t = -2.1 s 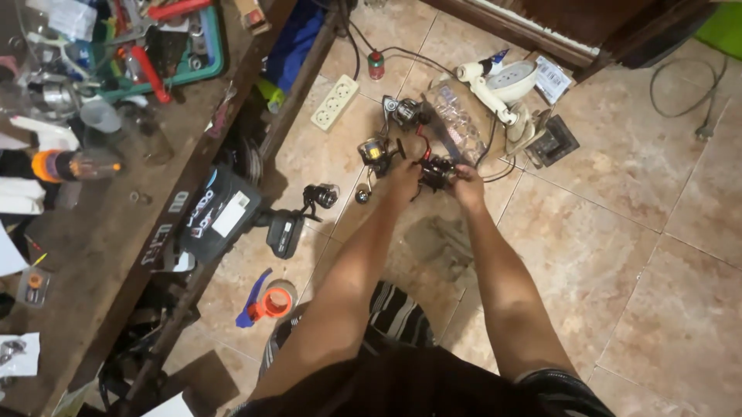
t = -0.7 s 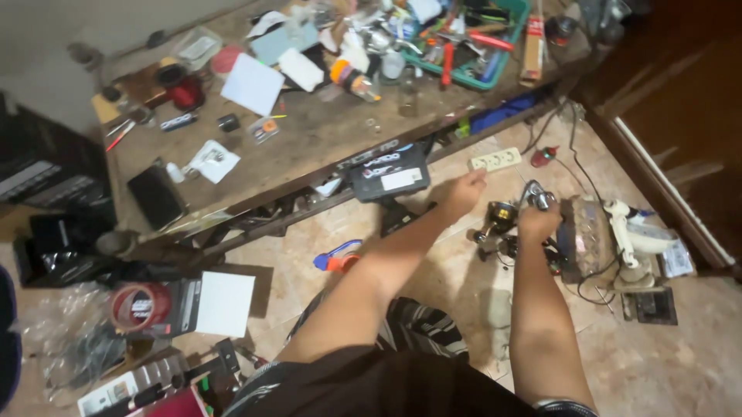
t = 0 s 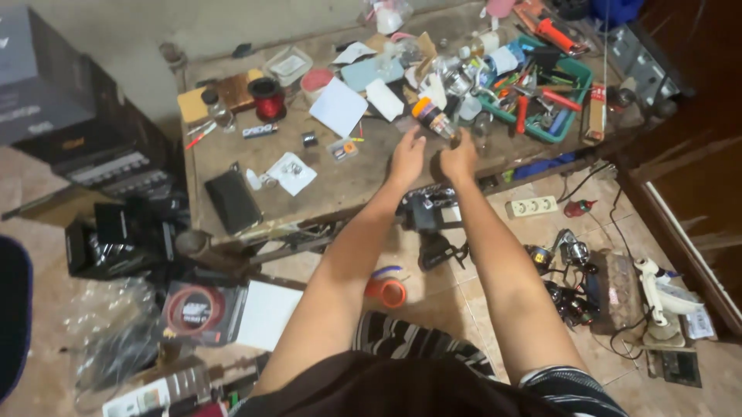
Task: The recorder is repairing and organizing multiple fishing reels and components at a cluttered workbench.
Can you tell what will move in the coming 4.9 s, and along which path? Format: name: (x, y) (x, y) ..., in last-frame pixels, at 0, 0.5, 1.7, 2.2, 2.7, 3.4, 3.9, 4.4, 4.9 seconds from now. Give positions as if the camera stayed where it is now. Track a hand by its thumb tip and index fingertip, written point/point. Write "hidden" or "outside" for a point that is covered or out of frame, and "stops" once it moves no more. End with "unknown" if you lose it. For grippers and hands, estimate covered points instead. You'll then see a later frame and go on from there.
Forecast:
clear tool case with orange cap: (434, 119) (434, 123) (532, 160) (554, 248) (557, 259) hidden hidden hidden hidden
reel handle with black knob: hidden hidden hidden (456, 109) (456, 109) (456, 109) (456, 109) (445, 144) (450, 147)
left hand: (423, 138)/(419, 126) (426, 122)/(420, 108) (506, 163)/(505, 157) (525, 250)/(527, 246) (515, 256)/(516, 256) (545, 195)/(547, 182) (433, 140)/(434, 130) (430, 151)/(430, 143) (446, 153)/(442, 144)
right hand: (449, 144)/(462, 124) (445, 143)/(460, 127) (562, 153)/(570, 140) (577, 245)/(580, 239) (562, 250)/(564, 253) (566, 198)/(570, 188) (457, 130)/(461, 107) (447, 151)/(448, 133) (449, 159)/(452, 135)

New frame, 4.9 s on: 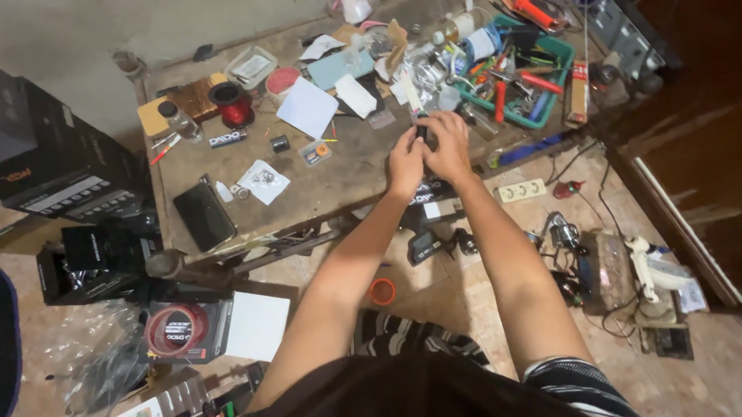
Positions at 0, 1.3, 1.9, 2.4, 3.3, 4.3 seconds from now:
reel handle with black knob: (422, 132) (483, 178) (527, 281) (513, 301) stops
left hand: (418, 139)/(415, 129) (480, 190)/(482, 176) (536, 261)/(536, 257) (541, 264)/(542, 257) (445, 123)/(445, 112) (399, 118)/(398, 109)
right hand: (420, 144)/(420, 121) (492, 183)/(493, 172) (549, 277)/(553, 272) (565, 279)/(567, 274) (472, 130)/(473, 124) (448, 80)/(452, 86)

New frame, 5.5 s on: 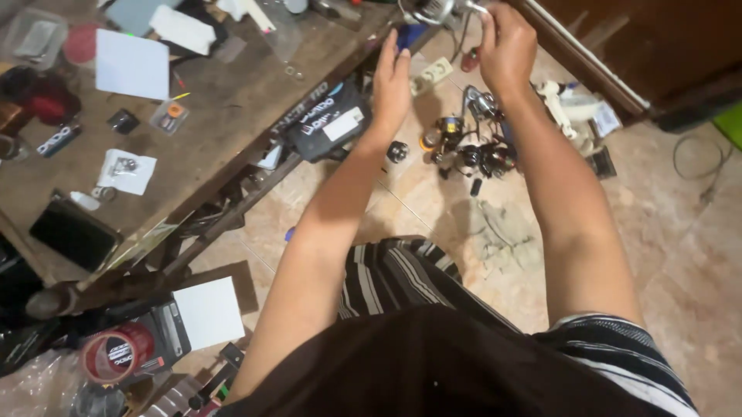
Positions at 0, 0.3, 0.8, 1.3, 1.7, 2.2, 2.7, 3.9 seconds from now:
silver fishing reel: (438, 9) (492, 79) (468, 169) (469, 171) (470, 176) (468, 180) (448, 199) (448, 199)
left hand: (404, 53)/(391, 30) (452, 109)/(446, 91) (457, 160)/(453, 145) (454, 166)/(448, 155) (452, 162)/(445, 151) (446, 153)/(440, 143) (421, 137)/(415, 124) (226, 135)/(204, 120)
right hand: (485, 12)/(487, 12) (527, 99)/(527, 96) (487, 177)/(486, 176) (489, 180)/(487, 175) (481, 185)/(481, 172) (470, 187)/(474, 171) (459, 170)/(460, 154) (233, 101)/(214, 66)

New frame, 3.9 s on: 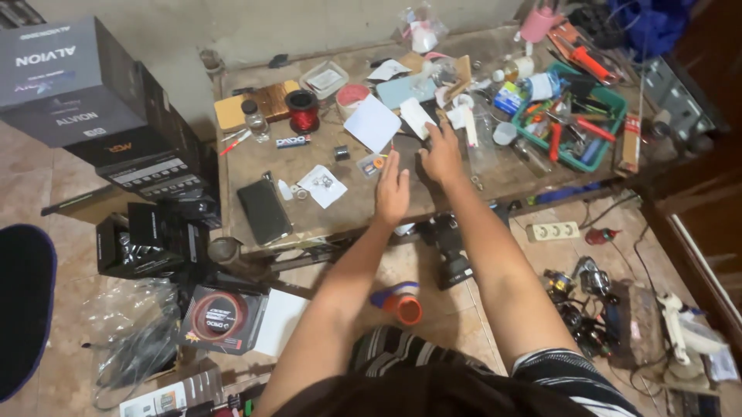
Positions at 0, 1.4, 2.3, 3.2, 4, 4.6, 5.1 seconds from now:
black cloth with white tissue: (420, 117) (462, 145) (519, 269) (473, 316) stops
white sheet of paper: (372, 123) (372, 123) (372, 123) (372, 123) (355, 121) (372, 128) (447, 152)
left hand: (404, 172)/(394, 153) (429, 165)/(423, 148) (525, 245)/(525, 233) (394, 154)/(386, 137) (354, 143)/(345, 133) (362, 137)/(368, 136) (428, 159)/(430, 157)
right hand: (420, 152)/(427, 123) (476, 149)/(477, 146) (546, 264)/(546, 261) (437, 161)/(437, 154) (367, 127)/(379, 97) (398, 135)/(391, 130) (477, 151)/(486, 136)

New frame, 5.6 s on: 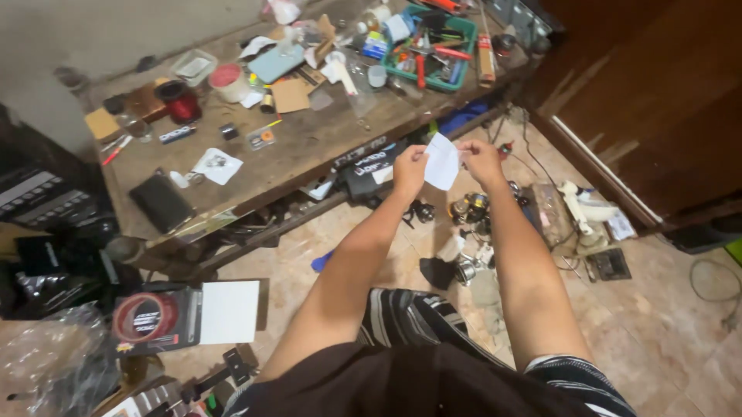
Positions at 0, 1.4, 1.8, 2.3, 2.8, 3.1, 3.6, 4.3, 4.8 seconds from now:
white sheet of paper: (441, 161) (464, 256) stops
light blue phone: (276, 61) (276, 61) (276, 61) (276, 61) (276, 61) (267, 69) (269, 79) (317, 86) (407, 121)
left hand: (427, 153)/(427, 147) (433, 160)/(424, 149) (364, 149)/(353, 139) (291, 139)/(279, 130) (265, 90)/(253, 81) (274, 87)/(259, 76) (269, 99)/(268, 97) (310, 113)/(309, 105) (393, 146)/(391, 138)
right hand: (462, 151)/(457, 148) (453, 179)/(455, 166) (386, 158)/(384, 148) (314, 134)/(312, 127) (284, 100)/(281, 86) (282, 100)/(281, 89) (289, 97)/(286, 91) (338, 109)/(335, 99) (420, 145)/(420, 135)

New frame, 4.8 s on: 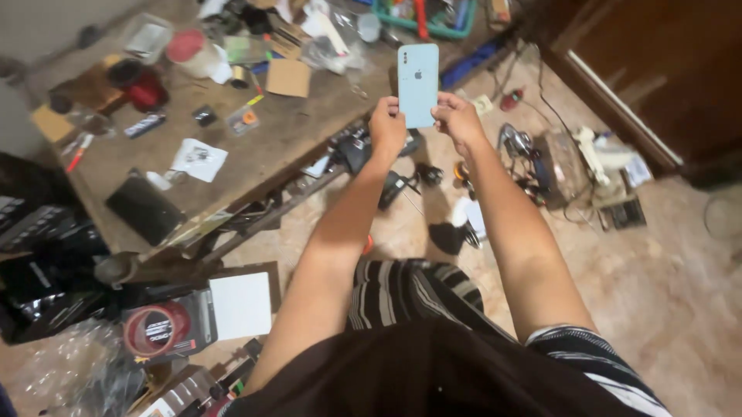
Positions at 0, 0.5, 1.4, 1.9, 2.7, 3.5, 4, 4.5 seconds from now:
light blue phone: (419, 85) (479, 159) (479, 216) (447, 236) stops
small clear plastic bag of parts: (330, 54) (330, 54) (330, 54) (330, 54) (330, 54) (356, 56) (460, 135) (490, 210)
left hand: (401, 112)/(398, 103) (449, 177)/(451, 168) (460, 243)/(457, 244) (453, 188)/(442, 177) (288, 133)/(281, 123) (356, 108)/(353, 97) (444, 158)/(446, 144) (475, 205)/(474, 197)
right hand: (433, 110)/(431, 97) (481, 180)/(476, 170) (481, 234)/(479, 227) (474, 187)/(474, 180) (319, 112)/(311, 96) (371, 102)/(360, 84) (464, 171)/(457, 156) (479, 234)/(480, 223)

